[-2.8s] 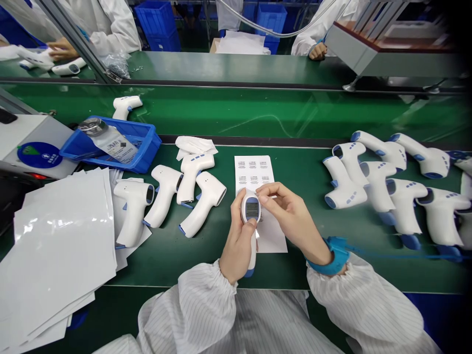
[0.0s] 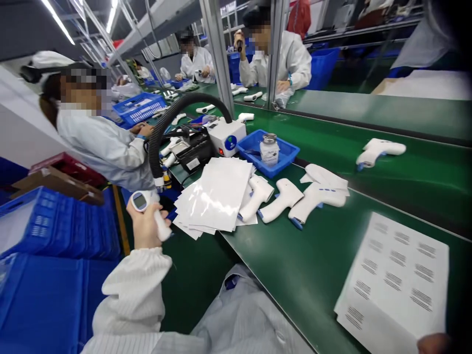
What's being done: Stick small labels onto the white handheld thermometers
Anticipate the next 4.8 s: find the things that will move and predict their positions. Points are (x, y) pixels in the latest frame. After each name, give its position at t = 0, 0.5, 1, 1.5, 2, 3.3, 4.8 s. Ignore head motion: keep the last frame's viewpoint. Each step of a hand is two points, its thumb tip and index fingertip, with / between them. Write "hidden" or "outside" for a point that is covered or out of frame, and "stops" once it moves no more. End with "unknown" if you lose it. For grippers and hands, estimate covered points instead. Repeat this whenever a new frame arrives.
white and blue handheld thermometer: (150, 208) (203, 229) (284, 260) (417, 312) (425, 319) (434, 322) (453, 332)

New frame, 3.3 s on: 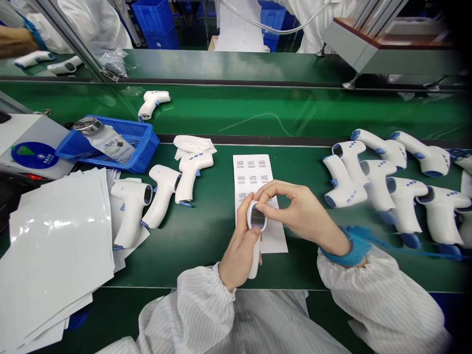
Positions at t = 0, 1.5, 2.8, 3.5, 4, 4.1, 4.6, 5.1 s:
white and blue handheld thermometer: (256, 228) (255, 235) (239, 221) (249, 95) stops
white and blue handheld thermometer: (190, 171) (190, 171) (190, 171) (199, 169) (249, 203) (249, 205) (220, 216) (230, 217)
left hand: (256, 222)/(249, 195) (258, 218)/(252, 198) (260, 245)/(236, 183) (194, 196)/(186, 168) (257, 218)/(230, 177) (261, 218)/(237, 173) (235, 209)/(213, 182) (242, 213)/(225, 187)
right hand: (258, 204)/(262, 208) (265, 206)/(272, 196) (251, 239)/(245, 203) (224, 152)/(229, 146) (242, 140)/(239, 177) (239, 145)/(238, 178) (250, 208)/(248, 210) (250, 232)/(244, 235)

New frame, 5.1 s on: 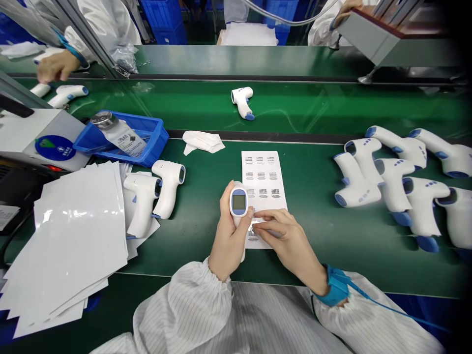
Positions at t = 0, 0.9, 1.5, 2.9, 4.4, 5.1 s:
white and blue handheld thermometer: (238, 212) (265, 229) (267, 226) (268, 227) (265, 235) (249, 72)
left hand: (251, 208)/(233, 182) (276, 223)/(259, 189) (269, 230)/(260, 191) (266, 221)/(258, 193) (275, 234)/(263, 193) (264, 234)/(274, 207)
right hand: (257, 228)/(251, 231) (272, 228)/(275, 233) (269, 206)/(273, 211) (270, 203)/(274, 209) (268, 200)/(269, 203) (273, 127)/(273, 118)

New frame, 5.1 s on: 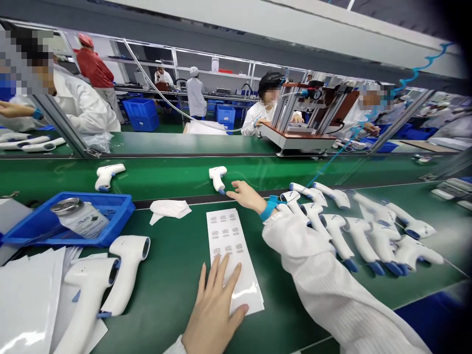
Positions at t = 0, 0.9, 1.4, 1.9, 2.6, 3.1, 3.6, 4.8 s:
white and blue handheld thermometer: (286, 210) (271, 233) (217, 275) (223, 270) (224, 269) (224, 269) (224, 270) (220, 261)
left hand: (237, 298)/(242, 263) (223, 280)/(219, 253) (231, 260)/(208, 237) (233, 260)/(215, 240) (237, 261)/(217, 239) (237, 265)/(219, 239) (234, 267)/(218, 238) (218, 248)/(217, 240)
right hand: (229, 192)/(229, 186) (286, 238)/(276, 230) (239, 278)/(231, 278) (237, 241)/(236, 244) (232, 257)/(235, 260) (226, 249)/(229, 252) (226, 250)/(228, 253) (227, 248)/(230, 249)

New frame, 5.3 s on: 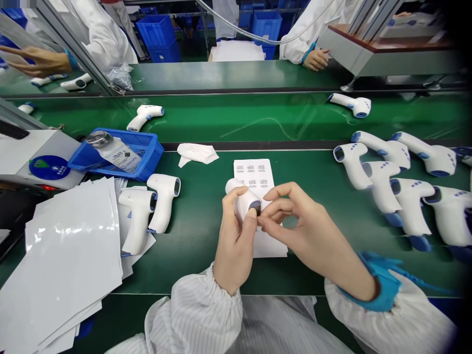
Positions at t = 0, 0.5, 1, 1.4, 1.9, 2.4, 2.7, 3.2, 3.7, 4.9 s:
white and blue handheld thermometer: (246, 206) (246, 227) (243, 209) (240, 195) (236, 196) (241, 203) (245, 204) (247, 204) (247, 204) (230, 185)
left hand: (251, 205)/(247, 191) (266, 236)/(254, 190) (266, 229)/(245, 184) (262, 223)/(243, 180) (263, 225)/(243, 179) (268, 234)/(251, 181) (269, 236)/(252, 181) (269, 238)/(254, 182) (269, 237)/(254, 182) (262, 229)/(239, 173)
right hand: (260, 217)/(266, 205) (255, 200)/(257, 201) (248, 220)/(245, 190) (258, 193)/(261, 195) (259, 202)/(264, 191) (256, 206)/(260, 191) (258, 204)/(262, 189) (259, 204)/(264, 192) (259, 203)/(263, 190) (244, 229)/(245, 180)

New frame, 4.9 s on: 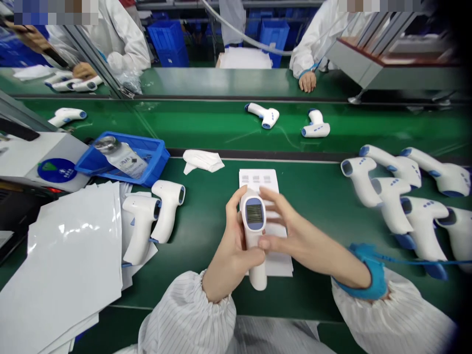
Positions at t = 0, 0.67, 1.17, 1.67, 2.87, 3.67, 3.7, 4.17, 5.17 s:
white and blue handheld thermometer: (254, 228) (198, 84) stops
white and blue handheld thermometer: (264, 115) (248, 104) (363, 175) stops
white and blue handheld thermometer: (316, 126) (316, 126) (316, 126) (275, 117) (243, 213) (249, 207) (250, 205) stops
right hand: (252, 249)/(252, 195) (247, 108)/(254, 104) (331, 163)/(318, 154) (271, 118)/(276, 114) (269, 210)/(263, 210) (268, 232)/(275, 235) (268, 232)/(275, 235) (257, 196)/(258, 199) (256, 193)/(257, 196)

